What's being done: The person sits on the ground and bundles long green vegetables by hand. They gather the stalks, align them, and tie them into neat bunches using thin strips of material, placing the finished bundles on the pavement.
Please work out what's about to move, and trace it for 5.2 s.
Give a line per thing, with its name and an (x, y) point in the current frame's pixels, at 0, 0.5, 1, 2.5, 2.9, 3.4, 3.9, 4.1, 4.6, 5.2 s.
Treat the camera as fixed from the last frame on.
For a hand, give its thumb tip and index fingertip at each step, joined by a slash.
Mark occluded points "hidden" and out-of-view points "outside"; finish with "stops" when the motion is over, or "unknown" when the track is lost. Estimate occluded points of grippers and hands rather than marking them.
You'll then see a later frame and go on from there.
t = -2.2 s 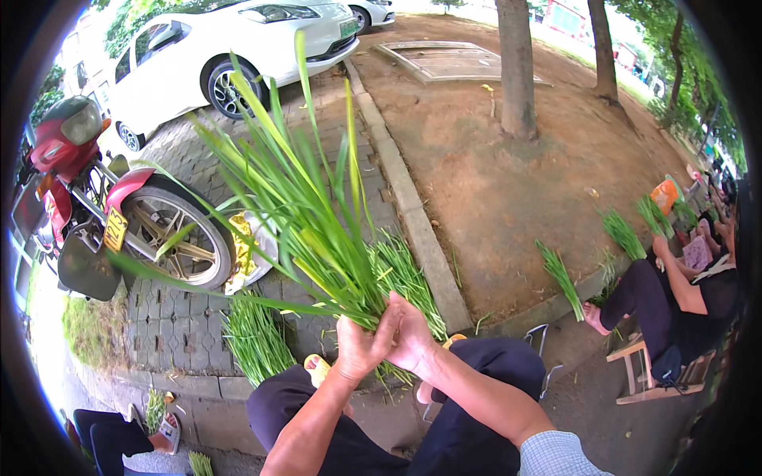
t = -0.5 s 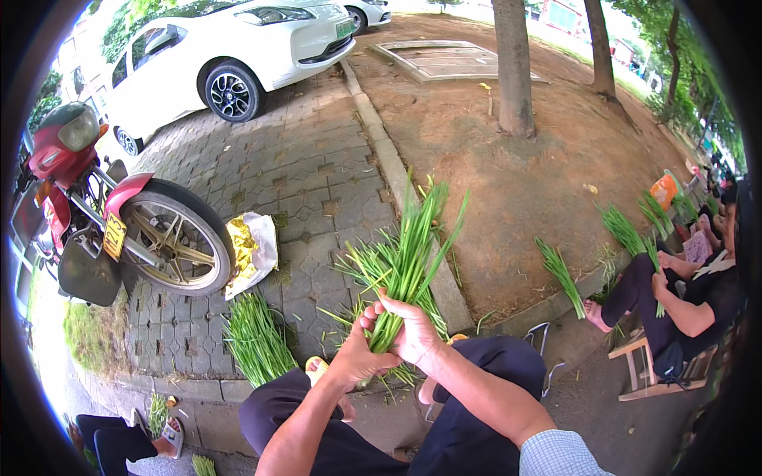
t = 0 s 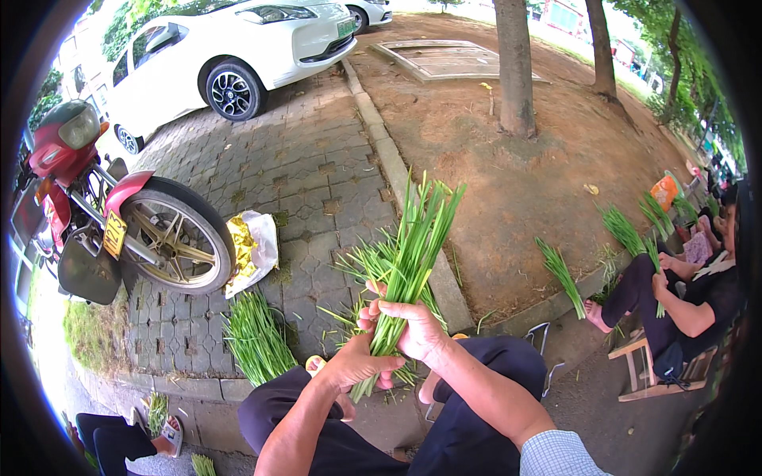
bunch of long green chives: (402, 280) (395, 287) (393, 288) (331, 279) (310, 274) (293, 274) (305, 279) (312, 278) (337, 276) (332, 279)
left hand: (403, 363)/(394, 353) (395, 364)/(409, 355) (388, 343)/(407, 339) (349, 316)/(357, 308) (330, 309)/(336, 300) (310, 309)/(316, 300) (316, 315)/(328, 305) (320, 314)/(335, 304) (345, 315)/(362, 307) (344, 315)/(353, 307)
right hand: (383, 302)/(370, 286) (381, 321)/(374, 307) (389, 306)/(363, 301) (389, 293)/(386, 293) (396, 286)/(393, 290) (387, 310)/(389, 309) (379, 327)/(380, 324) (368, 304)/(366, 306) (358, 334)/(363, 324) (376, 315)/(375, 317)

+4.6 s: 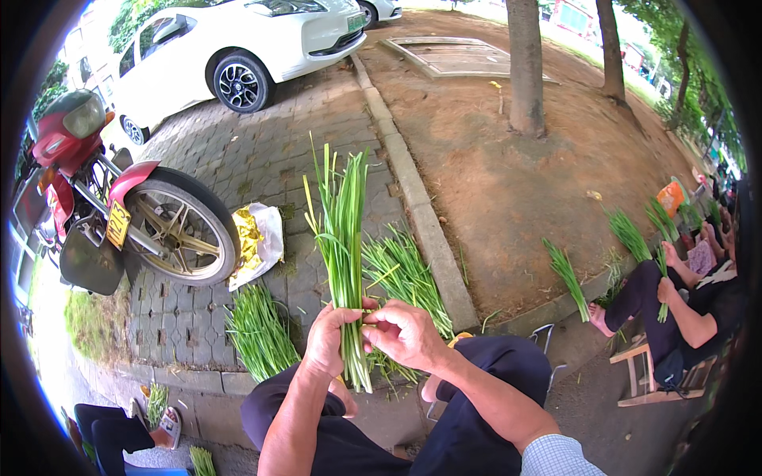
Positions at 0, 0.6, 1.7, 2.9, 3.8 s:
bunch of long green chives: (345, 271) (340, 274) (331, 275) (350, 269) (372, 270)
left hand: (353, 312)/(370, 304) (351, 312)/(362, 303) (340, 315)/(352, 310) (365, 321)/(364, 311) (386, 322)/(378, 317)
right hand: (366, 331)/(371, 321) (385, 313)/(383, 314) (389, 312)/(389, 312) (381, 295)/(382, 297) (368, 313)/(379, 304)

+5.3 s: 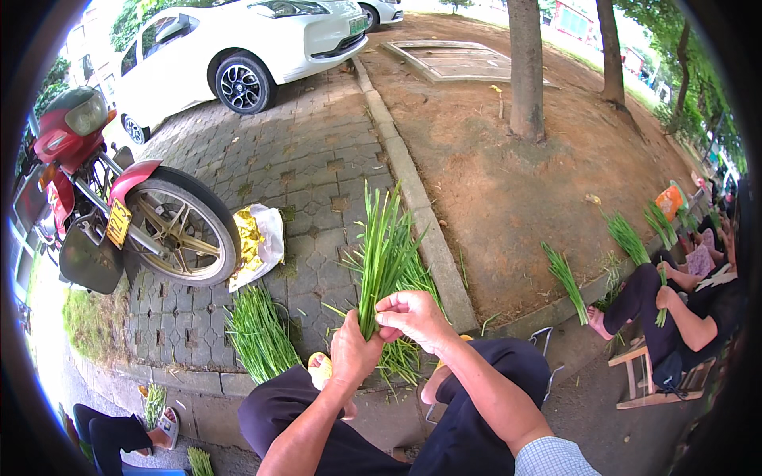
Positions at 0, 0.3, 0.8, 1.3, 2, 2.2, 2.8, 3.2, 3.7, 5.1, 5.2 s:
bunch of long green chives: (375, 276) (366, 281) (332, 268) (337, 265) (358, 269) (369, 271) (370, 274) (370, 275) (367, 279) (356, 274) (352, 274)
left hand: (380, 329)/(363, 324) (370, 325)/(355, 319) (350, 311)/(339, 309) (358, 312)/(345, 312) (369, 321)/(357, 316) (375, 321)/(362, 315) (378, 322)/(362, 320) (373, 326)/(356, 318) (372, 327)/(354, 316) (366, 321)/(352, 318) (366, 318)/(352, 317)
right hand: (379, 315)/(377, 311) (390, 314)/(384, 307) (410, 323)/(410, 322) (398, 346)/(398, 345) (367, 320)/(378, 322) (363, 322)/(374, 319) (376, 317)/(378, 324) (383, 319)/(386, 323) (379, 325)/(375, 326) (404, 306)/(399, 304) (397, 316)/(395, 316)

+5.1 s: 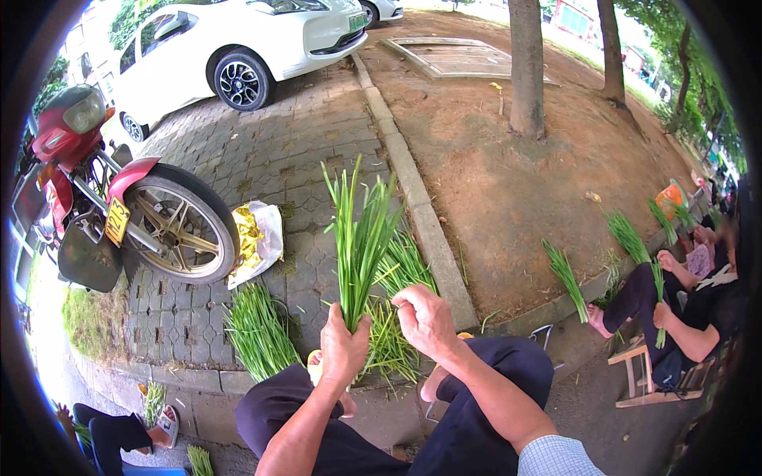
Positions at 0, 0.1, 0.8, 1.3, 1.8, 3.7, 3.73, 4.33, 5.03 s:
bunch of long green chives: (356, 271) (351, 271) (386, 279) (385, 279) (385, 281) (438, 267) (434, 287) (464, 305) (511, 254)
left hand: (366, 318)/(352, 315) (366, 316)/(352, 314) (400, 333)/(397, 324) (395, 333)/(399, 323) (384, 334)/(403, 325) (490, 383)/(492, 359) (488, 380)/(490, 357) (510, 389)/(517, 365) (507, 382)/(507, 367)
right hand: (405, 304)/(400, 301) (398, 314)/(395, 313) (379, 312)/(369, 304) (383, 306)/(381, 321) (384, 312)/(386, 325) (455, 374)/(459, 358) (454, 379)/(458, 364) (489, 391)/(488, 370) (483, 346)/(481, 336)

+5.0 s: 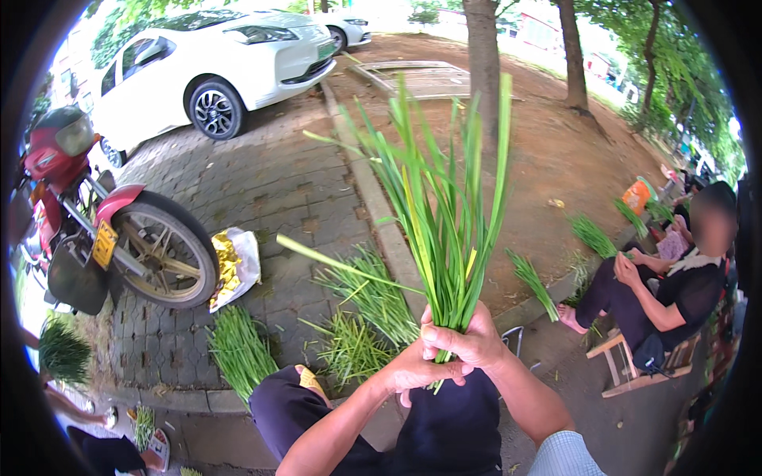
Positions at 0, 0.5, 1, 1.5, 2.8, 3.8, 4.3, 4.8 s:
bunch of long green chives: (450, 256) (404, 260) (388, 255) (351, 287) (355, 291) (346, 297) (340, 300) (339, 302)
left hand: (464, 370)/(464, 357) (459, 356)/(453, 337) (447, 348)/(435, 326) (403, 339)/(400, 341) (363, 338)/(357, 347) (355, 338)/(348, 345) (350, 336)/(344, 338) (343, 338)/(332, 340)
right hand: (427, 330)/(426, 324) (395, 329)/(400, 324) (378, 334)/(383, 328) (344, 293)/(348, 300) (360, 273)/(351, 275) (366, 276)/(367, 273) (376, 278)/(378, 283) (376, 284)/(375, 284)

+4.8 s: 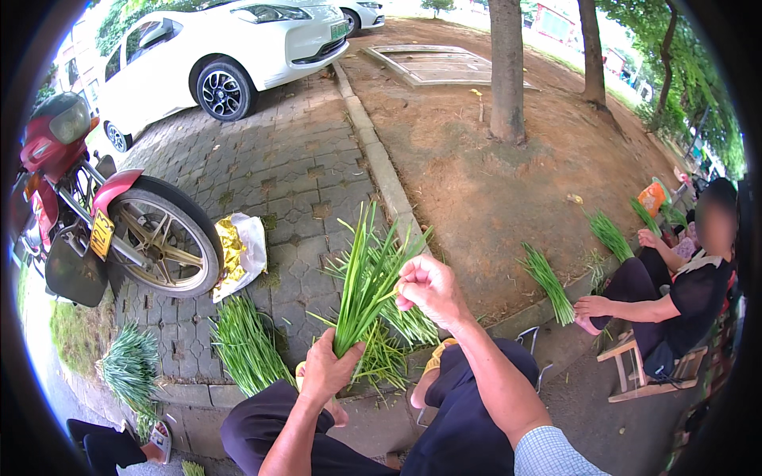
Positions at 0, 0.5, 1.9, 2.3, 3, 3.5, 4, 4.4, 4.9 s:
bunch of long green chives: (357, 303) (356, 301) (302, 298) (297, 298) (307, 297) (315, 300) (318, 301) (321, 302) (329, 302)
left hand: (360, 344)/(348, 345) (351, 342)/(335, 338) (324, 326)/(319, 314) (319, 317)/(315, 303) (328, 323)/(325, 301) (326, 327)/(336, 308) (329, 332)/(339, 307) (324, 332)/(342, 309) (333, 326)/(349, 312)
right hand: (401, 286)/(400, 286) (391, 301)/(391, 296) (372, 351)/(375, 352) (339, 365)/(331, 368) (343, 361)/(340, 371) (345, 358)/(333, 362) (344, 362)/(334, 366) (348, 352)/(335, 363) (345, 368)/(334, 370)

